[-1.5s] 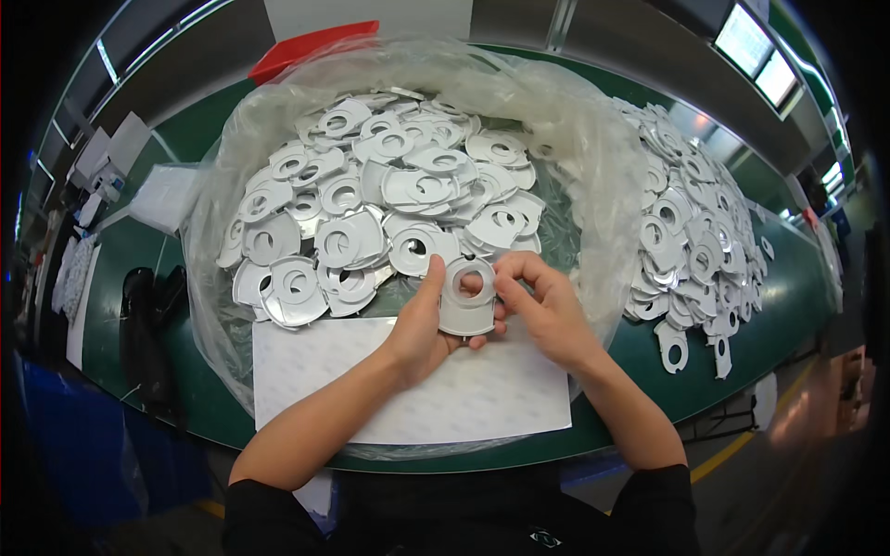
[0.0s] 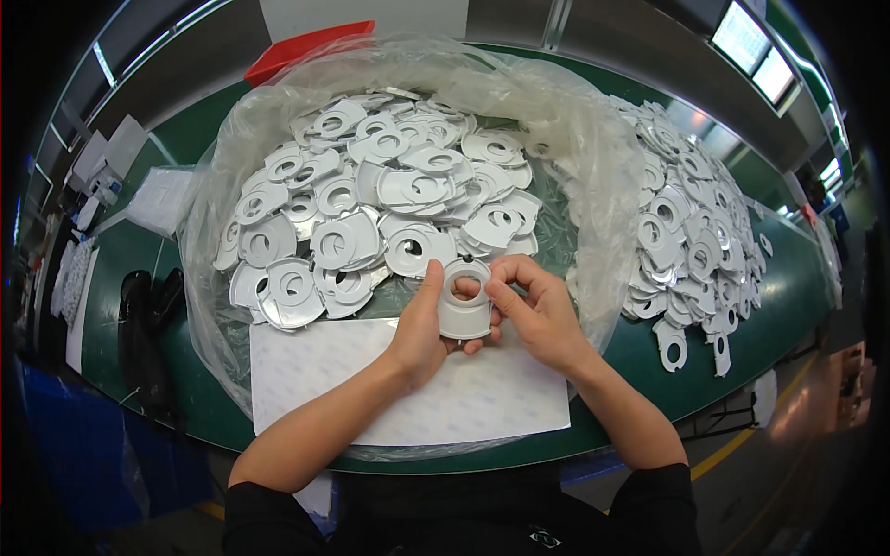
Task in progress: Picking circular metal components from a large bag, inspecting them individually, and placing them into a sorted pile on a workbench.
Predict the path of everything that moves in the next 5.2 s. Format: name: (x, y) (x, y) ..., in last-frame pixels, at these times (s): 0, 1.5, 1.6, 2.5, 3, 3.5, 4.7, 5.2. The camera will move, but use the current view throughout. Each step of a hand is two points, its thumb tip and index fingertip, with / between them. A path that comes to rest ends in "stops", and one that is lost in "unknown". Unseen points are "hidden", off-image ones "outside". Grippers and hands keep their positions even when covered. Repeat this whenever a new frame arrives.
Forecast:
white metal plate with round hole: (464, 302) (477, 315) (478, 315) (474, 320) hidden hidden hidden hidden
white metal plate with round hole: (343, 240) (343, 240) (343, 240) (343, 240) (350, 238) (344, 239) (475, 304) (473, 304)
right hand: (491, 287)/(490, 293) (499, 286)/(500, 289) (497, 286)/(503, 291) (503, 294)/(514, 297) (645, 211)/(632, 200) (479, 416)/(471, 397) (512, 286)/(511, 287) (501, 292)/(500, 295)

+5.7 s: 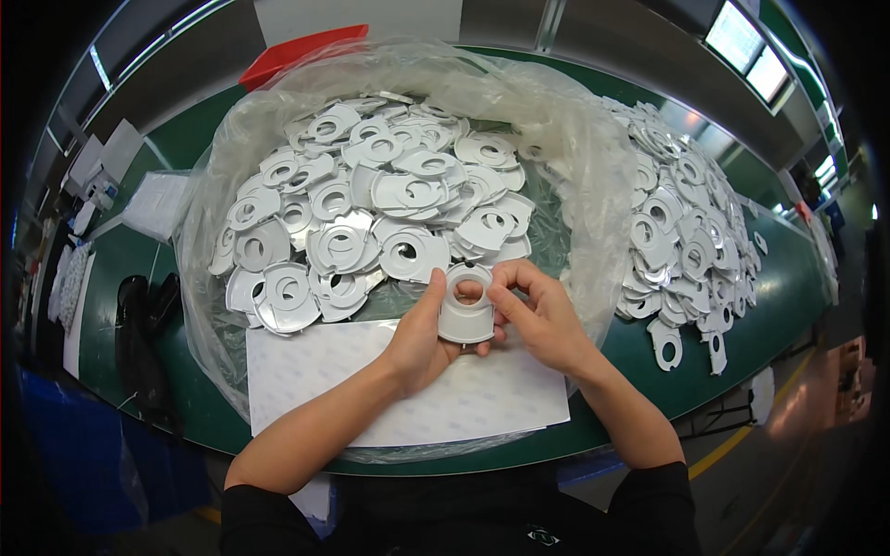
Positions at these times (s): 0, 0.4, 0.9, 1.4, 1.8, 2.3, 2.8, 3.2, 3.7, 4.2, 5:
white metal plate with round hole: (466, 306) (467, 306) (468, 305) (479, 326) (476, 325) (485, 323) hidden hidden hidden hidden hidden
white metal plate with round hole: (339, 246) (339, 246) (339, 246) (339, 246) (339, 246) (339, 246) (339, 238) (329, 210) (435, 288) (442, 288) (457, 306)
left hand: (432, 269)/(490, 291) (433, 268)/(491, 292) (432, 269)/(486, 295) (449, 277)/(504, 321) (438, 267)/(498, 321) (453, 267)/(501, 308) (351, 250)/(317, 245) (334, 225)/(316, 224) (389, 251)/(436, 269) (404, 252)/(459, 269) (406, 256)/(474, 287)
right hand: (492, 293)/(494, 297) (490, 295)/(492, 297) (501, 285)/(500, 264) (490, 294)/(510, 304) (492, 315)/(516, 305) (520, 273)/(529, 288) (530, 292)/(524, 270) (473, 359)/(471, 329) (479, 358)/(479, 338) (497, 389)/(504, 381) (507, 276)/(517, 260)

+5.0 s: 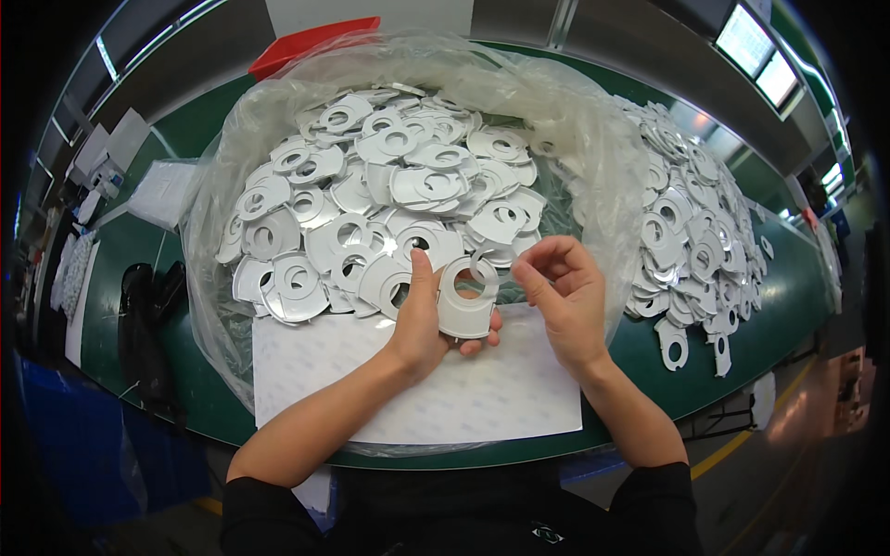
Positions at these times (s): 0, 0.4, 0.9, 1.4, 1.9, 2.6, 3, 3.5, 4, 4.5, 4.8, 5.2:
white metal plate with round hole: (467, 299) (468, 300) (481, 331) (466, 306) (468, 304) (468, 303) (467, 306) (477, 314) (484, 330) (479, 324) (494, 308) hidden
left hand: (417, 247)/(484, 280) (408, 249)/(486, 281) (401, 281)/(506, 302) (427, 263)/(488, 291) (428, 260)/(489, 293) (435, 259)/(490, 294) (472, 294)/(483, 289) (485, 300)/(493, 282) (454, 268)/(492, 276) (440, 252)/(497, 277) (459, 267)/(492, 264) (390, 314)/(408, 258)
right hand: (519, 270)/(529, 254) (519, 268)/(532, 253) (602, 271)/(623, 236) (501, 291)/(514, 257) unknown

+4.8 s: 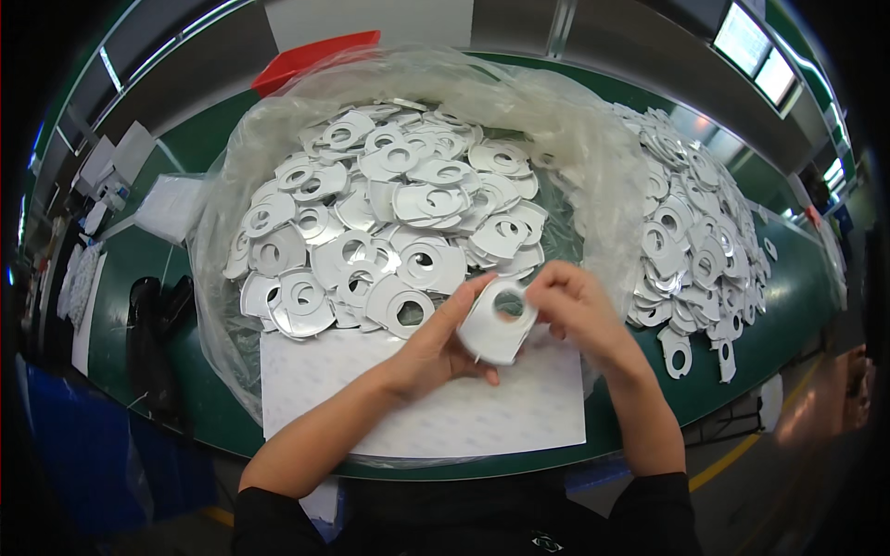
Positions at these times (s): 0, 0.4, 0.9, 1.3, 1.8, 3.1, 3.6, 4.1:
white metal plate with round hole: (399, 306) (401, 307) (407, 291) (477, 299) (480, 306) (479, 314) stops
left hand: (463, 282)/(497, 278) (396, 328)/(413, 273) (400, 305)/(395, 276) (455, 272)/(484, 279) (447, 269)/(497, 288) (442, 274)/(502, 299) stops
right hand: (538, 286)/(537, 295) (615, 238)/(612, 213) (474, 431)/(453, 391) (484, 420)/(461, 398) (490, 433)/(476, 425) (511, 298)/(521, 284) (504, 304)/(515, 289) unknown

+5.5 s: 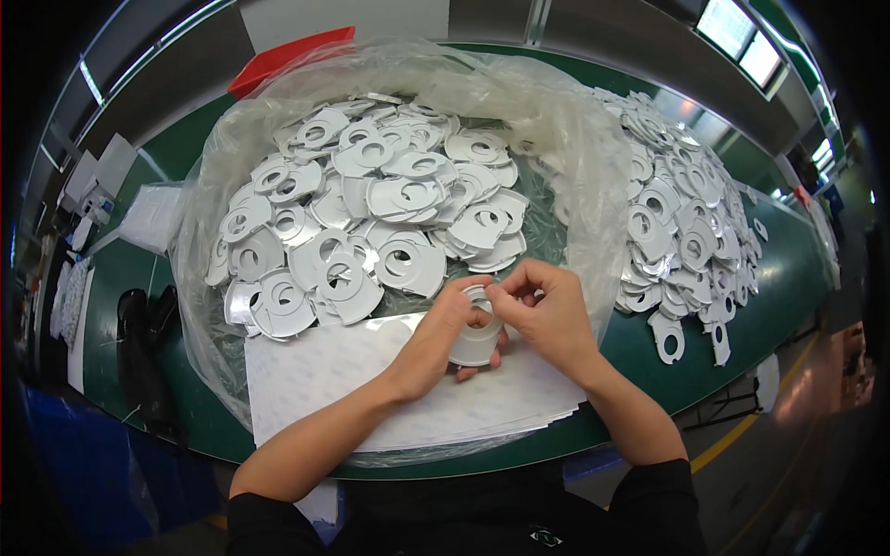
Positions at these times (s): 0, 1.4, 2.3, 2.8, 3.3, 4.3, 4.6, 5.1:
white metal plate with round hole: (410, 265) (412, 263) (437, 296) (454, 307) (452, 309) (448, 309) (446, 303) (460, 317)
left hand: (470, 297)/(490, 286) (405, 285)/(399, 234) (399, 261)/(443, 277) (412, 264)/(480, 287) (415, 265)/(481, 290) (408, 263)/(471, 288) (401, 262)/(467, 282) (421, 271)/(490, 303)
right hand: (494, 294)/(498, 300) (609, 229)/(602, 208) (465, 396)/(459, 382) (502, 283)/(512, 265) (477, 296)/(484, 279) (485, 303)/(480, 287) (486, 311)/(475, 283) (485, 292)/(483, 290)

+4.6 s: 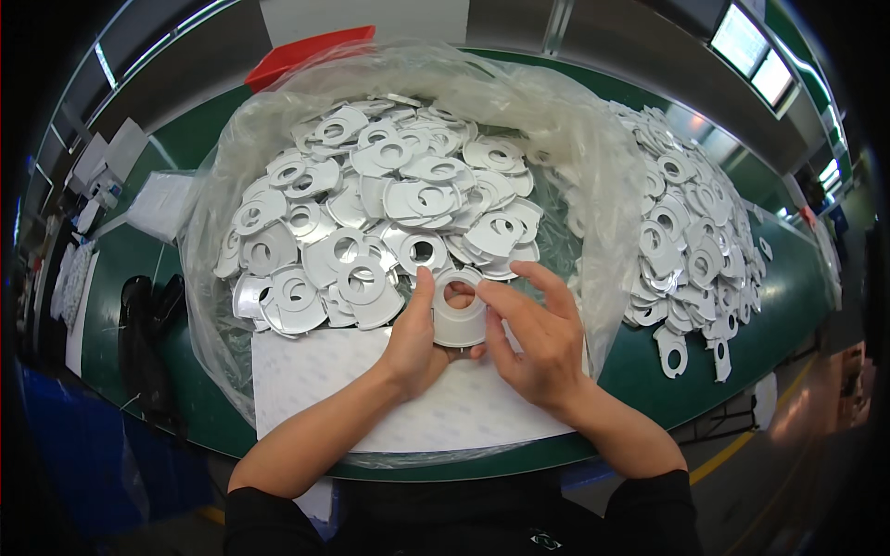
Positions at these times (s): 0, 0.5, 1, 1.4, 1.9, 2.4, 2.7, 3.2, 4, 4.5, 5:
white metal plate with round hole: (459, 309) (472, 323) (480, 338) (472, 329) (665, 144) hidden hidden hidden hidden hidden hidden
white metal plate with round hole: (367, 289) (367, 289) (367, 289) (367, 289) (368, 288) (369, 287) (421, 282) (433, 288) (434, 287) (463, 305) (462, 309)
left hand: (416, 265)/(480, 288) (436, 276)/(502, 311) (450, 282)/(504, 324) (435, 262)/(495, 321) (437, 286)/(406, 261) (391, 300)/(365, 284) (407, 296)/(419, 272) (394, 262)/(431, 281) (396, 260)/(436, 281) (423, 261)/(483, 286) (425, 263)/(487, 291)
right hand: (499, 318)/(491, 290) (498, 299)/(495, 298) (483, 315)/(526, 322) (494, 324)/(520, 318) (672, 216)/(658, 206) (463, 371)/(463, 338) (470, 372)/(476, 332) (476, 372)/(483, 332) (466, 405)/(448, 392) (501, 292)/(519, 274) (492, 296)/(515, 283)

